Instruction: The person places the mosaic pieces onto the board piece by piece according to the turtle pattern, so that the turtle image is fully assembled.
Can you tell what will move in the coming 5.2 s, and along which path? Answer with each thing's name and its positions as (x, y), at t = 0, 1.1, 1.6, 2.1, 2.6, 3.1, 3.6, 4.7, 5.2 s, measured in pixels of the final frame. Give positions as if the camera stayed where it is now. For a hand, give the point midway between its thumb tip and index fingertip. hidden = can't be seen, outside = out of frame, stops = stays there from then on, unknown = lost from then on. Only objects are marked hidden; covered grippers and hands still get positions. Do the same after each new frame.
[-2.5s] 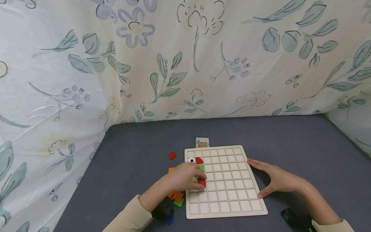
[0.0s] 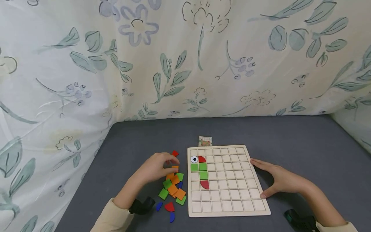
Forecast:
red quarter-circle tile: (176, 153) (175, 152) (175, 153) (176, 162) (187, 160) (206, 164) (212, 166) stops
left hand: (180, 169) (177, 154) (177, 156) (178, 165) (191, 162) (210, 166) (216, 169) (217, 171) (209, 167)

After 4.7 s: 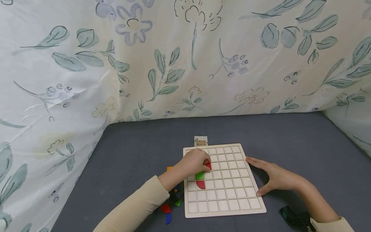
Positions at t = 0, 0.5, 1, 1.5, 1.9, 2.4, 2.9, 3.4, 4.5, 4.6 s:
orange square tile: (169, 169) (170, 169) (170, 168) (170, 168) (170, 168) (168, 167) (164, 165) (180, 164) (206, 164) (206, 166)
left hand: (212, 169) (204, 165) (180, 170) (173, 171) (173, 171) (171, 171) (167, 169) (184, 167) (209, 167) (210, 169)

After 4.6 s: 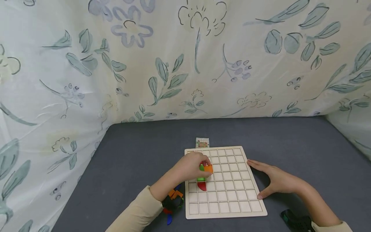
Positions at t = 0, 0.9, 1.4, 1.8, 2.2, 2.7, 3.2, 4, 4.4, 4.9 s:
orange square tile: (208, 169) (210, 176) stops
orange square tile: (167, 178) (167, 178) (167, 178) (167, 178) (167, 178) (167, 178) (168, 177) (167, 178) (162, 175) (155, 172)
left hand: (212, 172) (213, 179) (214, 179) (212, 180) (194, 177) (170, 172) (169, 178) (170, 180) (166, 178) (158, 175)

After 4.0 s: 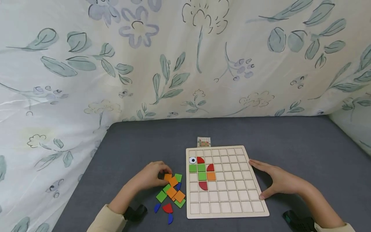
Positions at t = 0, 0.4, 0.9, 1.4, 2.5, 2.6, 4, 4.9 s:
orange square tile: (168, 177) (163, 174) (156, 171) (173, 173) (212, 181) (212, 183) stops
left hand: (171, 179) (167, 177) (158, 174) (177, 176) (215, 183) (216, 186) (210, 184) (182, 175)

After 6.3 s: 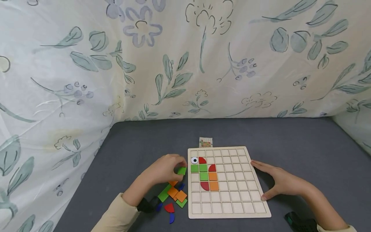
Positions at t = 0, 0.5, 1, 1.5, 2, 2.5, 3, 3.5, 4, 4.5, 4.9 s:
green square tile: (182, 171) (177, 172) (187, 170) (202, 167) (210, 166) (217, 166) stops
left hand: (185, 174) (181, 176) (191, 174) (206, 170) (215, 168) (222, 168) (225, 170) (226, 169) (225, 171) (211, 175) (191, 173)

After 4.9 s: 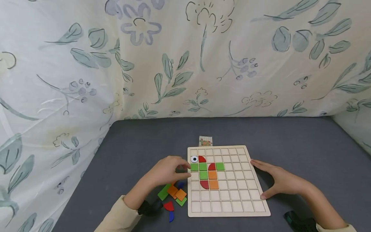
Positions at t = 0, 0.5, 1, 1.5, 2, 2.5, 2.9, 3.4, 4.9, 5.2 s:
orange square tile: (173, 182) (173, 182) (173, 182) (173, 181) (173, 181) (173, 181) (174, 180) (176, 174) (215, 174) (220, 175)
left hand: (192, 174) (177, 175) (173, 178) (176, 182) (175, 184) (175, 184) (177, 182) (180, 177) (220, 176) (225, 177)

